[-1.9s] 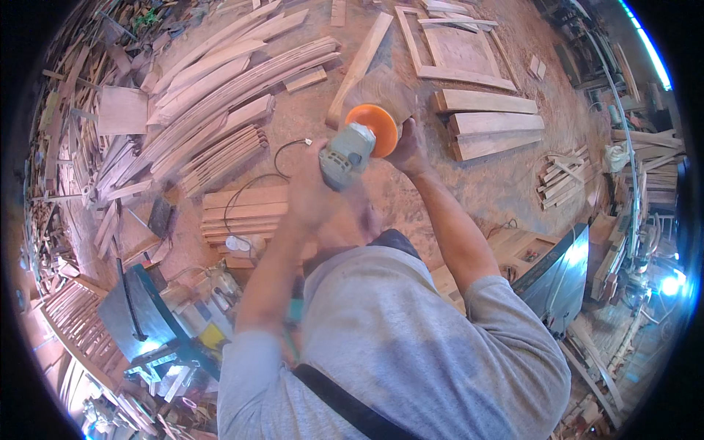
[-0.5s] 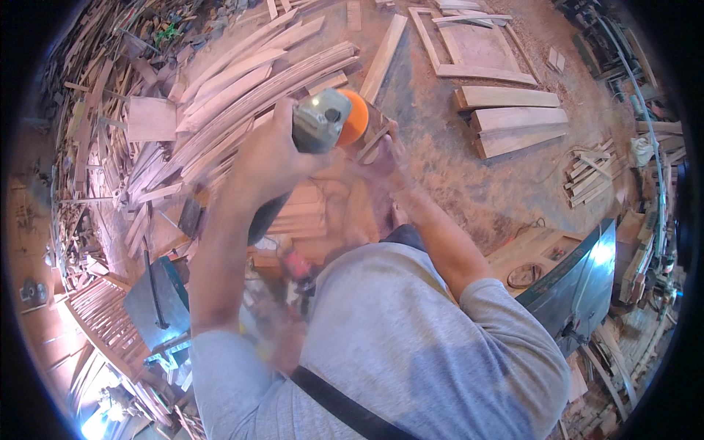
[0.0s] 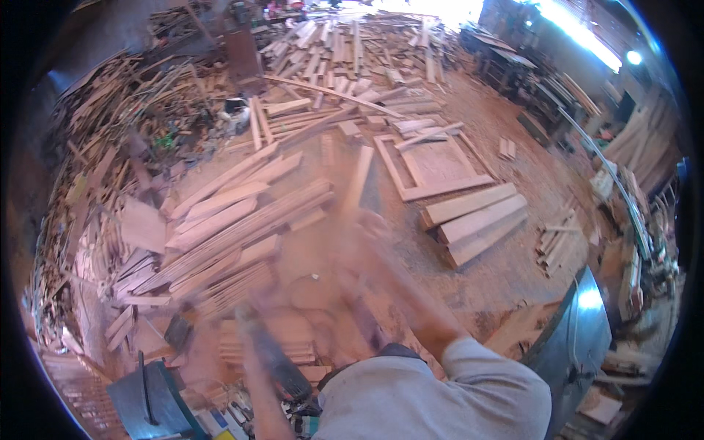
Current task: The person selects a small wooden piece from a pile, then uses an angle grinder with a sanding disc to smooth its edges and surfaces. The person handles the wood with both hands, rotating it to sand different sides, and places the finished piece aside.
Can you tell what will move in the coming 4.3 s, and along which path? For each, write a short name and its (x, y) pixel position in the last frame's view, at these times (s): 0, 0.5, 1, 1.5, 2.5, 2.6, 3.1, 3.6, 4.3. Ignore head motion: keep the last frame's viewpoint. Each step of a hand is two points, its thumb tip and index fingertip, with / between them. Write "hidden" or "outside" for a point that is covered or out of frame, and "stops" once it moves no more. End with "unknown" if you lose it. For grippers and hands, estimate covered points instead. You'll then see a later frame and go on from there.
angle grinder with orange sanding disc: (267, 350) (247, 352) (288, 332) (294, 329) (277, 350) (280, 351) (295, 369) (253, 351) (243, 348)
thick curved wooden beam: (357, 258) (402, 263) (471, 278) (422, 294) stops
thick curved wooden beam: (357, 185) (357, 185) (357, 185) (357, 185) (357, 185) (357, 185) (350, 213) (352, 224) (337, 272)
left hand: (237, 334)/(258, 332) (226, 338)/(241, 336) (267, 307)/(279, 309) (275, 307)/(273, 305) (289, 357)/(259, 357) (290, 355)/(267, 356) (297, 369)/(281, 374) (265, 353)/(243, 352) (248, 342)/(231, 342)
right hand: (339, 253)/(352, 221) (404, 233)/(418, 224) (497, 278)/(500, 273) (460, 310)/(462, 311) (354, 271)/(370, 267) (349, 262)/(369, 259) (335, 252)/(347, 248) (360, 257)/(373, 258) (366, 289)/(380, 270)

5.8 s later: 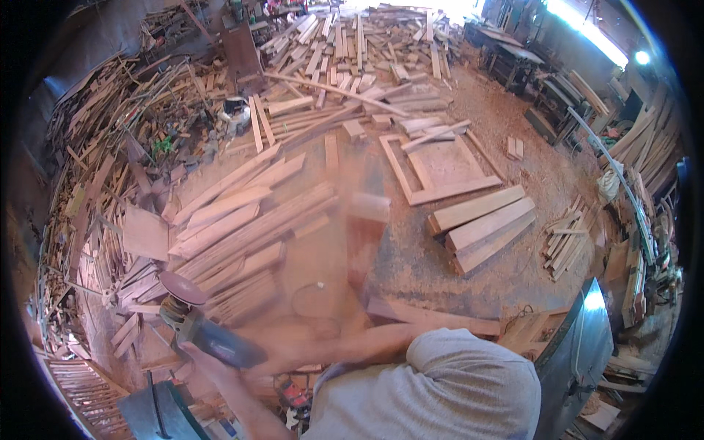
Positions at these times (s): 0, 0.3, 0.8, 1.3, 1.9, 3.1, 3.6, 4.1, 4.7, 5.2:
angle grinder with orange sanding disc: (211, 335) (215, 347) (224, 359) (255, 332) (286, 328) (304, 334) (283, 329) (290, 322) (312, 330) (296, 314)
thick curved wooden beam: (364, 236) (364, 236) (367, 227) (319, 289) (325, 294) (323, 291) (328, 292) (330, 284) stops
left hand: (180, 344)/(193, 320) (172, 351)/(188, 320) (187, 346)/(209, 336) (279, 348)/(239, 323) (300, 345)/(264, 318) (316, 354)/(281, 327) (304, 346)/(265, 319) (315, 340)/(276, 314) (319, 347)/(286, 320) (311, 333)/(276, 306)
right hand: (250, 378)/(233, 350) (260, 388)/(255, 367) (372, 231)/(382, 199) (331, 296)/(333, 273) (331, 310)/(336, 289) (330, 312)/(335, 293) (334, 304)/(337, 282) (334, 301)/(337, 275) stops

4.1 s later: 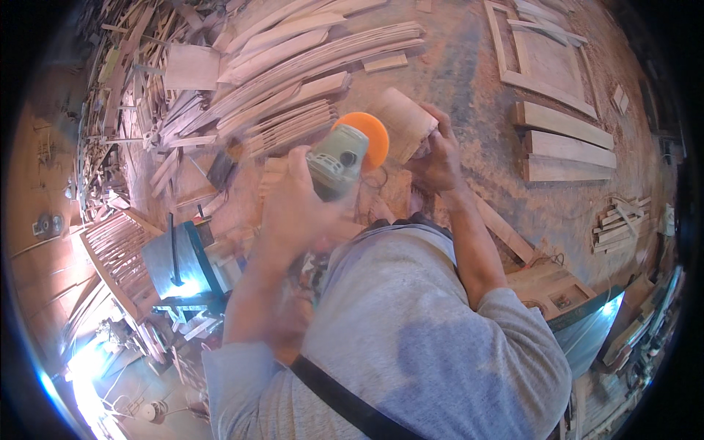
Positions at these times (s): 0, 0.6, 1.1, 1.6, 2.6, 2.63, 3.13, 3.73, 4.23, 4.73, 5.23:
angle grinder with orange sanding disc: (333, 167) (360, 185) (345, 159) (348, 155) (315, 164) (320, 172) (326, 192) (345, 185) (353, 178) (344, 169) (354, 187)
thick curved wooden beam: (400, 130) (395, 124) (402, 126) (403, 122) (406, 149) (406, 150) (401, 151) (395, 139) (398, 131) (397, 142) (394, 130)
left hand: (359, 199)/(318, 153) (360, 210)/(330, 163) (356, 190)/(321, 142) (357, 184)/(325, 135) (328, 204)/(306, 141) (327, 208)/(307, 144) (325, 219)/(303, 164) (354, 212)/(319, 167) (366, 205)/(325, 161) (347, 200)/(318, 153) (366, 216)/(332, 170)
right hand: (397, 153)/(413, 122) (397, 151)/(413, 124) (398, 150)/(416, 123) (395, 150)/(410, 125) (367, 189)/(385, 172) (366, 191)/(383, 172) (357, 208)/(374, 195) (388, 166)/(407, 131) (391, 158)/(417, 118) (386, 171)/(404, 138) (400, 154)/(414, 121)

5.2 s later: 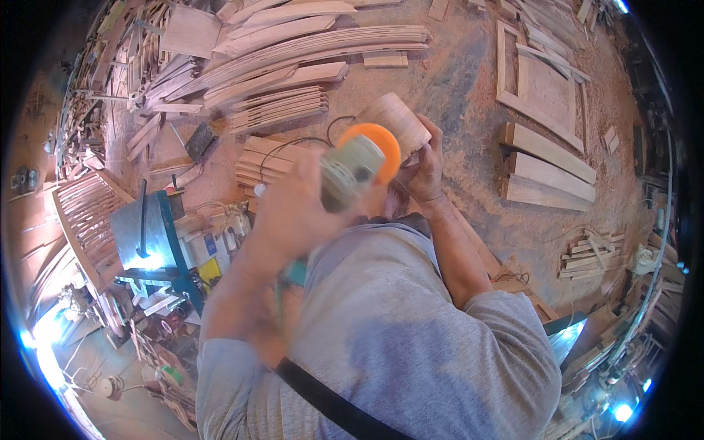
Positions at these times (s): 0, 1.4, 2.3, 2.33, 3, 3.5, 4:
angle grinder with orange sanding disc: (347, 178) (389, 165) (257, 199) (257, 202) (226, 287) (296, 320) (327, 290)
thick curved wooden beam: (396, 128) (426, 108) (458, 83) (460, 84) (389, 144) stops
left hand: (354, 210)/(327, 157) (388, 198)/(364, 138) (224, 181)/(250, 173) (224, 183)/(248, 175) (210, 300)/(215, 267) (296, 299)/(302, 289) (369, 274)/(371, 275)
right hand: (395, 152)/(413, 122) (421, 127)/(446, 102) (487, 100)/(499, 93) (487, 104)/(503, 98) (272, 300)/(266, 275) (320, 300)/(310, 285) (354, 271)/(349, 259)

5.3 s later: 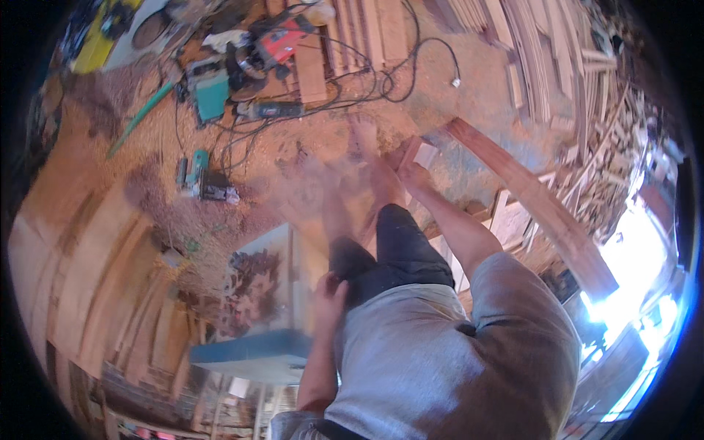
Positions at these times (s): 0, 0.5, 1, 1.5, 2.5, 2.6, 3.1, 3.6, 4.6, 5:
left hand: (343, 281)/(333, 272) (300, 289)/(288, 275) (308, 281)/(297, 260) stops
right hand: (398, 174)/(401, 171) (392, 202)/(395, 206) (365, 150)/(356, 161) (364, 144)/(352, 153) (361, 143)/(350, 153) (361, 143)/(350, 153) (362, 142)/(354, 145) (362, 145)/(352, 154) (362, 144)/(354, 149) (362, 146)/(355, 149)

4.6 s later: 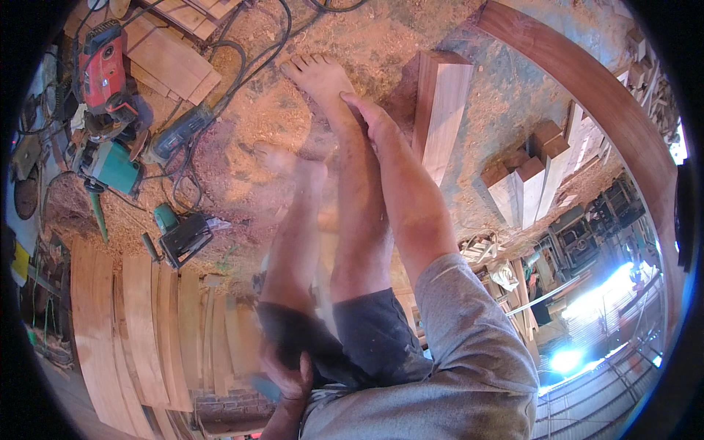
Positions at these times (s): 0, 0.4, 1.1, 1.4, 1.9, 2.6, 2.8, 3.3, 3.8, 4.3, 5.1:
thick curved wooden beam: (607, 99) (607, 99) (607, 99) (607, 99) (607, 99) (607, 99) hidden hidden (624, 366) (569, 323) (478, 242)
left hand: (304, 355)/(275, 342) (301, 355)/(275, 342) (318, 353)/(292, 342) (316, 352)/(290, 341) (297, 339)/(271, 324) (236, 284)/(205, 259) (338, 324)/(270, 238) unknown
right hand: (342, 94)/(337, 105) (344, 98)/(339, 103) (381, 102)/(387, 102) (353, 95)/(358, 95) (405, 194)/(405, 179) unknown

